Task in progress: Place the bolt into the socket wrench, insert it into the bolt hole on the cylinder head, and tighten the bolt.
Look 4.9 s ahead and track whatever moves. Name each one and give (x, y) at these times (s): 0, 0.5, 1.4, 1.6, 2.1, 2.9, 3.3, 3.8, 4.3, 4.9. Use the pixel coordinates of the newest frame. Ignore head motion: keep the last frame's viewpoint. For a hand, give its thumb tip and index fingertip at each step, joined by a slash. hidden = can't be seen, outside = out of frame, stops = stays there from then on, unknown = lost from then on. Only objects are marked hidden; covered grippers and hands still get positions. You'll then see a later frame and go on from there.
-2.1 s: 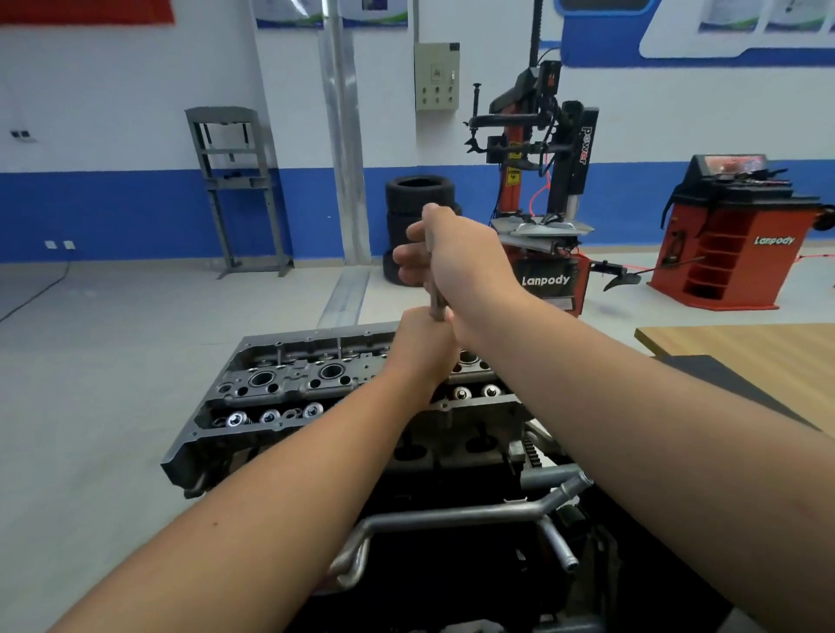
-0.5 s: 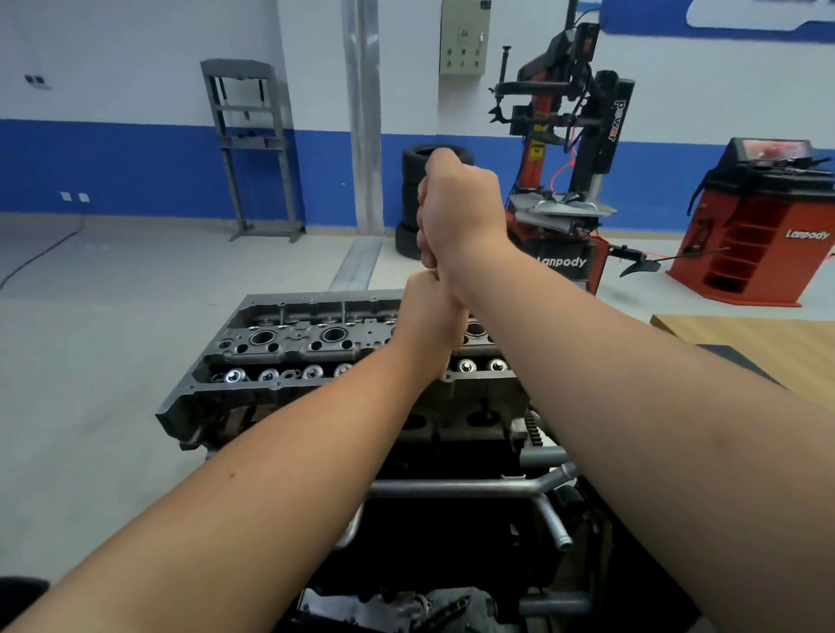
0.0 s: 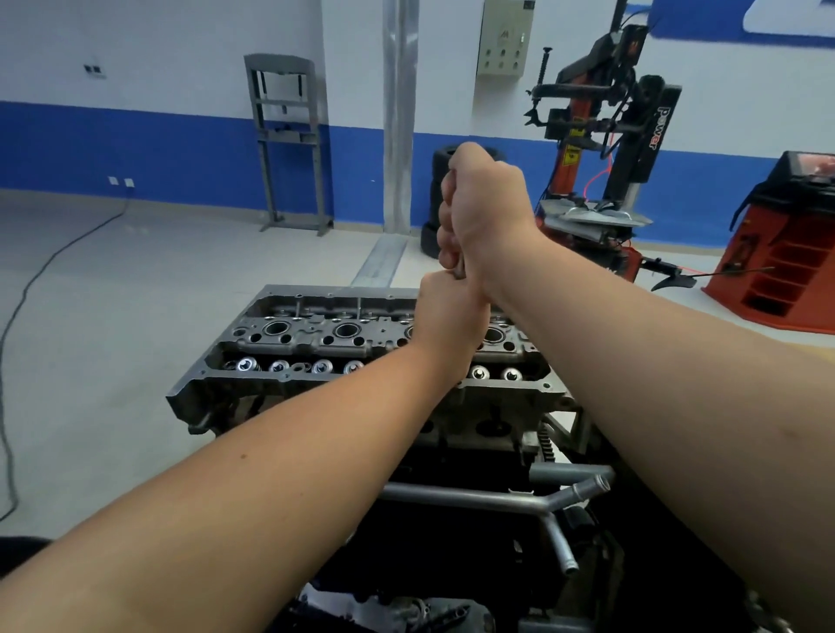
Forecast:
silver socket extension with black bit: (459, 270) (463, 271) (474, 261) (467, 263) (471, 265) (466, 270) (471, 265) (474, 267) (461, 267) (473, 267)
left hand: (465, 292)/(478, 301) (476, 295)/(480, 303) (473, 300)/(486, 303) (475, 308)/(465, 308) (468, 296)/(477, 298) (471, 307)/(472, 298) (474, 302)/(478, 297) (475, 304)/(471, 301) stops
right hand: (455, 179)/(459, 192) (443, 175)/(452, 203) (449, 239)/(462, 247) (453, 237)/(444, 258) (463, 263)/(455, 271) (445, 272)/(451, 283) (459, 269)/(450, 292) (458, 271)/(458, 287) (444, 275)/(453, 292) (455, 270)/(458, 291)

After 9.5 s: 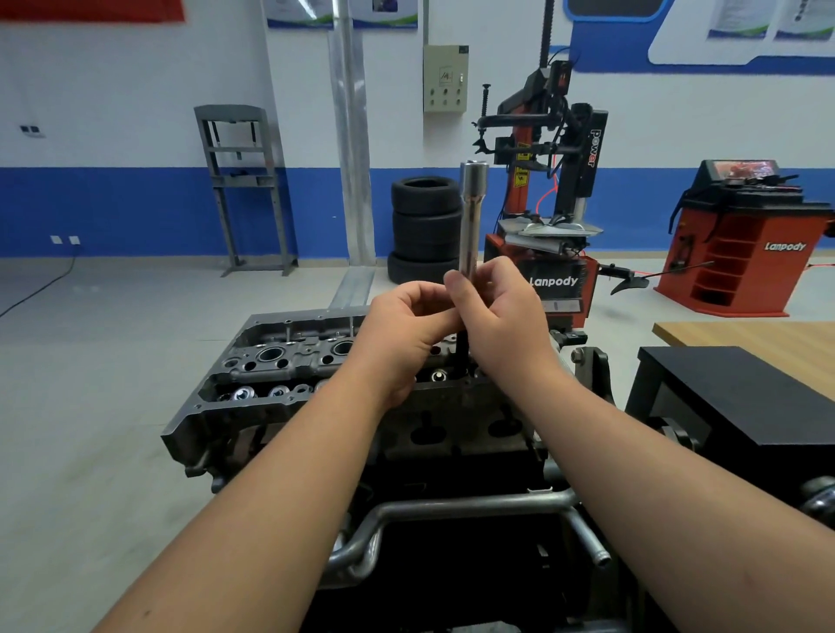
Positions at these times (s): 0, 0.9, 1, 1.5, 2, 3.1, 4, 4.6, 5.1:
left hand: (468, 310)/(463, 300) (461, 296)/(465, 295) (468, 301)/(464, 297) (462, 299)/(462, 293) (458, 293)/(468, 291) (461, 295)/(469, 293) (466, 306)/(471, 294) (457, 296)/(468, 292) (456, 291)/(468, 292)
right hand: (450, 271)/(462, 287) (453, 269)/(448, 280) (449, 269)/(457, 276) (448, 269)/(444, 279) (460, 266)/(446, 288) (463, 267)/(451, 279) (457, 270)/(454, 283) (460, 265)/(448, 281) (463, 263)/(451, 276)

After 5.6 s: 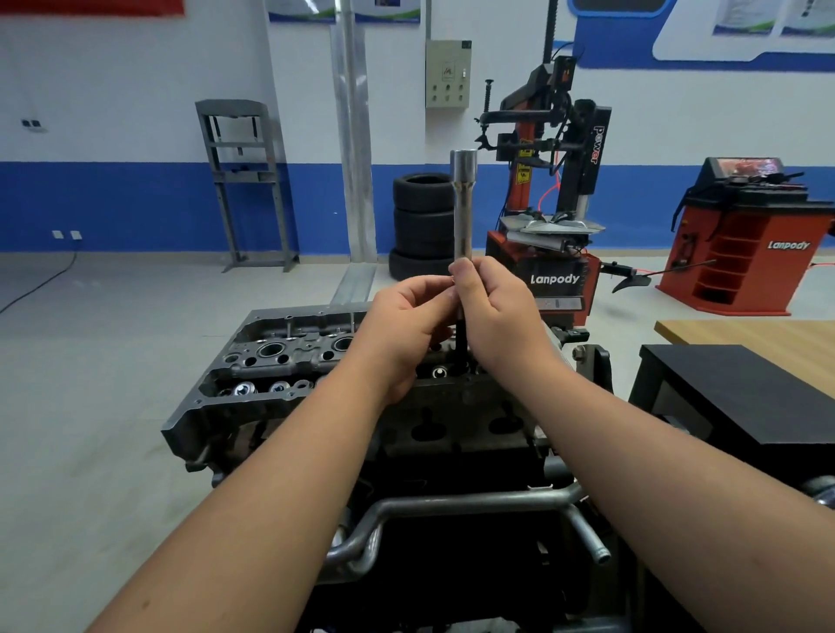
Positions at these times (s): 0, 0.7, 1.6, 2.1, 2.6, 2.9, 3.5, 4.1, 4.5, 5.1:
left hand: (456, 288)/(466, 286) (465, 290)/(465, 289) (461, 290)/(472, 285) (459, 290)/(474, 284) (458, 292)/(473, 283) (476, 296)/(473, 289) (465, 292)/(475, 286) (458, 289)/(477, 287) (464, 292)/(470, 288) (463, 294)/(475, 285)

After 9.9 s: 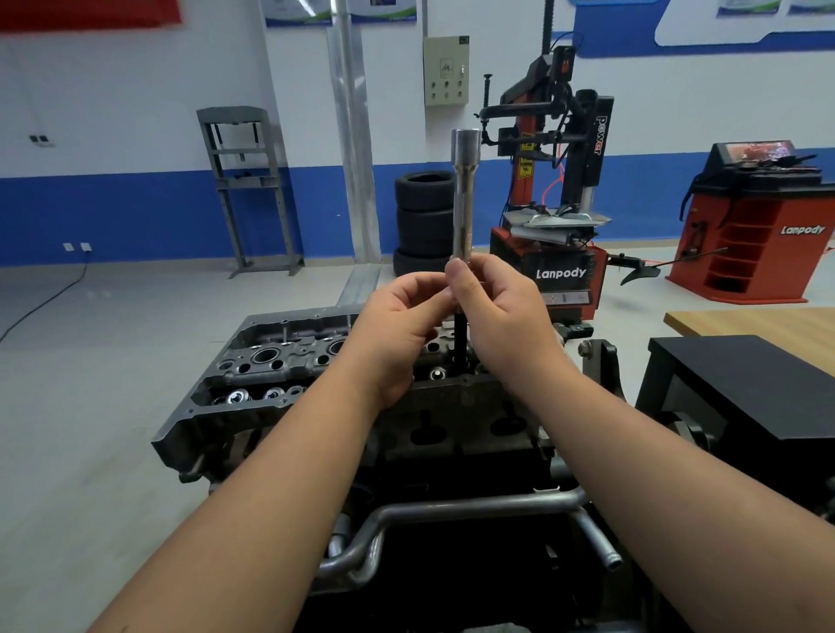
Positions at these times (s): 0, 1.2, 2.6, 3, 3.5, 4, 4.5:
left hand: (459, 287)/(463, 284) (462, 290)/(465, 285) (463, 289)/(464, 290) (458, 289)/(466, 282) (458, 289)/(464, 282) (454, 275)/(471, 277) (485, 264)/(464, 286)
right hand: (454, 260)/(442, 266) (456, 260)/(449, 270) (451, 258)/(445, 265) (464, 255)/(441, 275) (461, 258)/(440, 277) (439, 120)/(429, 171) (435, 125)/(416, 150)

